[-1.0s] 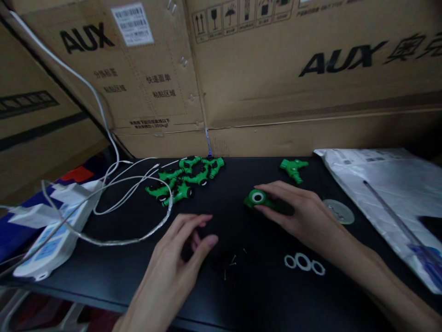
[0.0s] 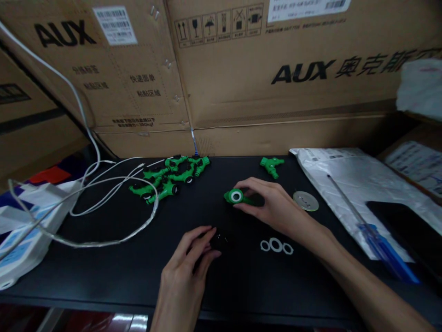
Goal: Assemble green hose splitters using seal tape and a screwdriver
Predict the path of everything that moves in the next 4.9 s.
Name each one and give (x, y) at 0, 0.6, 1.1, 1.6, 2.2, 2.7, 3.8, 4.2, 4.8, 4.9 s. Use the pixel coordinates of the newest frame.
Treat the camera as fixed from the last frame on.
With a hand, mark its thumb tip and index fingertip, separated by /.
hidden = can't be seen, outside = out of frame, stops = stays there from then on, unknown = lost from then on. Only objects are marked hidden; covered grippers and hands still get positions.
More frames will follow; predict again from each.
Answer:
green Y-shaped hose splitter: (239, 196) (232, 194) (221, 192) (221, 196) (215, 194) (215, 195) (214, 201) stops
round pin badge with green rim: (305, 200) (305, 200) (305, 200) (306, 194) (260, 178) (245, 187) (242, 192) (241, 194) stops
left hand: (212, 248)/(216, 231) (234, 200)/(230, 176) (227, 197)/(226, 185) (229, 205)/(231, 189) (226, 199)/(224, 189) (224, 199)/(227, 184) (224, 203)/(228, 192) (224, 207)/(224, 196) stops
right hand: (235, 204)/(231, 194) (232, 198)/(233, 186) (296, 190)/(306, 190) (297, 194)/(308, 194) (244, 186)/(255, 186) (228, 195)/(229, 201) (231, 196)/(237, 206) (232, 199)/(236, 207) (237, 201)/(236, 209) (236, 201)/(237, 208)

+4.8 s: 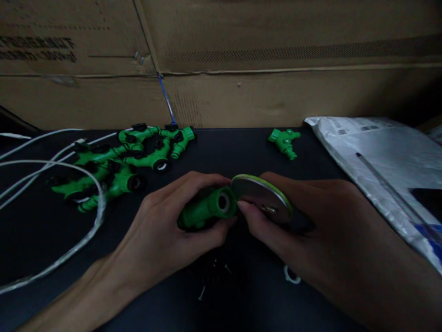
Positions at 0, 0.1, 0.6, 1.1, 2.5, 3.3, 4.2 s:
green Y-shaped hose splitter: (209, 207) (208, 208) (208, 210) (205, 213) (200, 214) (200, 212) (202, 200)
round pin badge with green rim: (262, 197) (261, 197) (259, 196) (262, 202) (275, 181) (271, 197) (267, 194)
left hand: (222, 214)/(228, 191) (221, 214)/(229, 196) (225, 216)/(223, 199) (221, 219)/(207, 203) (226, 228)/(205, 207) (224, 221)/(210, 201) (214, 209)/(220, 182)
right hand: (250, 208)/(252, 226) (248, 207)/(253, 225) (244, 206)/(247, 222) (238, 207)/(238, 227) (243, 194)/(262, 229) (246, 207)/(250, 228) (244, 206)/(242, 220)

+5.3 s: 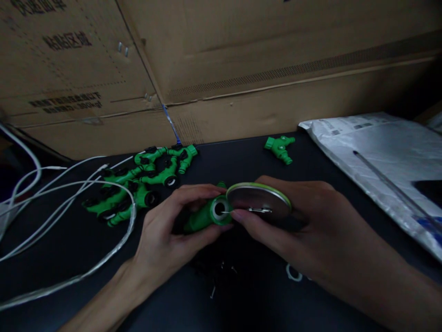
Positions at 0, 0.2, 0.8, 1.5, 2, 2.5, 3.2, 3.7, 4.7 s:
green Y-shaped hose splitter: (210, 213) (210, 212) (210, 201) (213, 210) (223, 217) (208, 201) (224, 197) (229, 203) (230, 205)
round pin badge with green rim: (259, 200) (263, 208) (267, 218) (379, 205) (377, 212) (375, 218) (375, 218) (375, 218) hidden
left hand: (223, 223)/(216, 196) (221, 222)/(219, 197) (213, 210)/(216, 198) (220, 216)/(217, 194) (230, 225)/(219, 206) (207, 208)/(216, 194) (214, 211)/(225, 201) (221, 215)/(231, 203) (220, 222)/(223, 204)
right hand: (238, 212)/(244, 226) (239, 213)/(238, 221) (243, 220)/(240, 220) (343, 195)/(349, 193) (304, 214)/(285, 206) (222, 214)/(215, 221) (228, 220)/(228, 214) (227, 221)/(228, 202) (229, 221)/(214, 199)

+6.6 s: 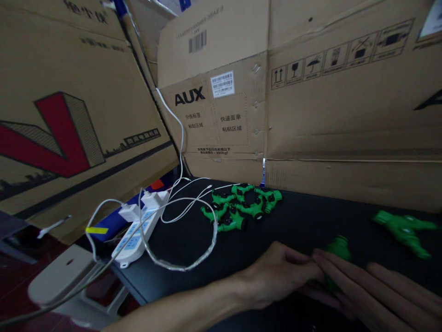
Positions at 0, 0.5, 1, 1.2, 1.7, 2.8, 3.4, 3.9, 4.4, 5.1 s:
green Y-shaped hose splitter: (337, 266) (338, 262) (346, 258) (343, 260) (340, 261) (376, 273) (350, 262) (352, 267) (357, 272) (361, 277)
left hand: (343, 277)/(340, 295) (336, 278)/(337, 293) (347, 268)/(354, 293) (346, 271)/(365, 298) (340, 279)/(357, 300) (334, 282)/(330, 274) (326, 270)/(308, 266) (326, 270)/(307, 269) (317, 269)/(317, 277) (314, 252)/(316, 248)

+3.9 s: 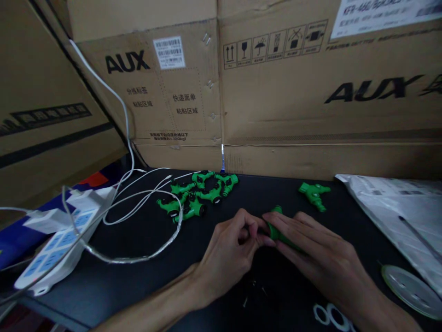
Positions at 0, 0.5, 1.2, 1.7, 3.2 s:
green Y-shaped hose splitter: (280, 230) (283, 233) (283, 237) (283, 238) (255, 225)
left hand: (264, 236)/(250, 240) (258, 237)/(256, 245) (255, 224)/(256, 220) (268, 242)/(269, 229) (258, 232)/(265, 215)
right hand: (285, 237)/(265, 226) (278, 240)/(267, 223) (279, 243)/(272, 217) (273, 248)/(272, 215) (286, 236)/(275, 230)

